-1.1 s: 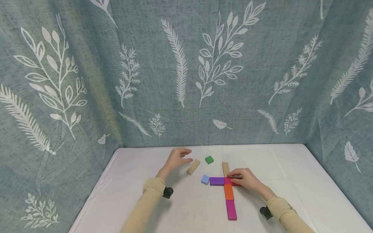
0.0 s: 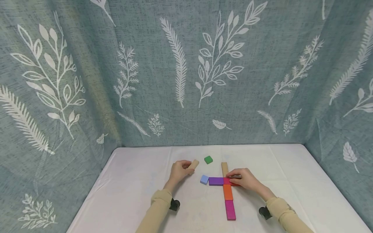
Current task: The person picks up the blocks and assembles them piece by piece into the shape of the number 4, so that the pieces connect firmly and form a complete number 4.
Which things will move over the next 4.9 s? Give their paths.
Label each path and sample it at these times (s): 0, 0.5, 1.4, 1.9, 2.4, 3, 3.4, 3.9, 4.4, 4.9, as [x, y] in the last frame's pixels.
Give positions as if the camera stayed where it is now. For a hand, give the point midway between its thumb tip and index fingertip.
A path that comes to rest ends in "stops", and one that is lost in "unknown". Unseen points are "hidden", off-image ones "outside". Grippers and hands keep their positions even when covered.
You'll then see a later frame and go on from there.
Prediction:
plain wooden rectangular block: [192, 166] [193, 166] [195, 164] [198, 160] [205, 157] [209, 157] [211, 161] [212, 166] [211, 169] [210, 169]
left hand: [185, 165] [186, 165] [186, 163] [190, 159] [197, 155] [202, 156] [203, 160] [204, 165] [203, 167] [202, 168]

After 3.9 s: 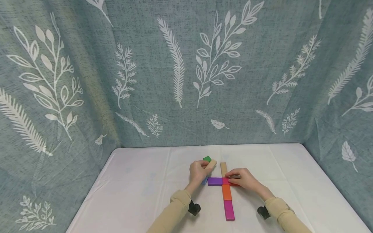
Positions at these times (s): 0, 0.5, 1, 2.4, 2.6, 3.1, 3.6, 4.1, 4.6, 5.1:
left hand: [203, 165] [201, 167] [200, 168] [201, 168] [201, 167] [200, 162] [198, 153] [196, 150] [196, 155] [197, 158]

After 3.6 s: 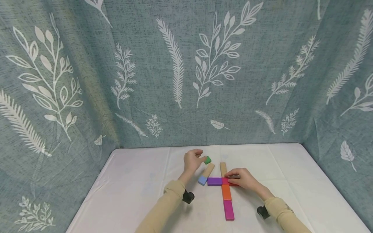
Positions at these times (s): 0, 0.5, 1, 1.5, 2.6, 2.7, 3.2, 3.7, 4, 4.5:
green square block: [207, 160] [207, 160] [207, 160] [206, 160] [207, 159] [206, 159] [204, 155] [206, 150] [207, 148] [212, 152]

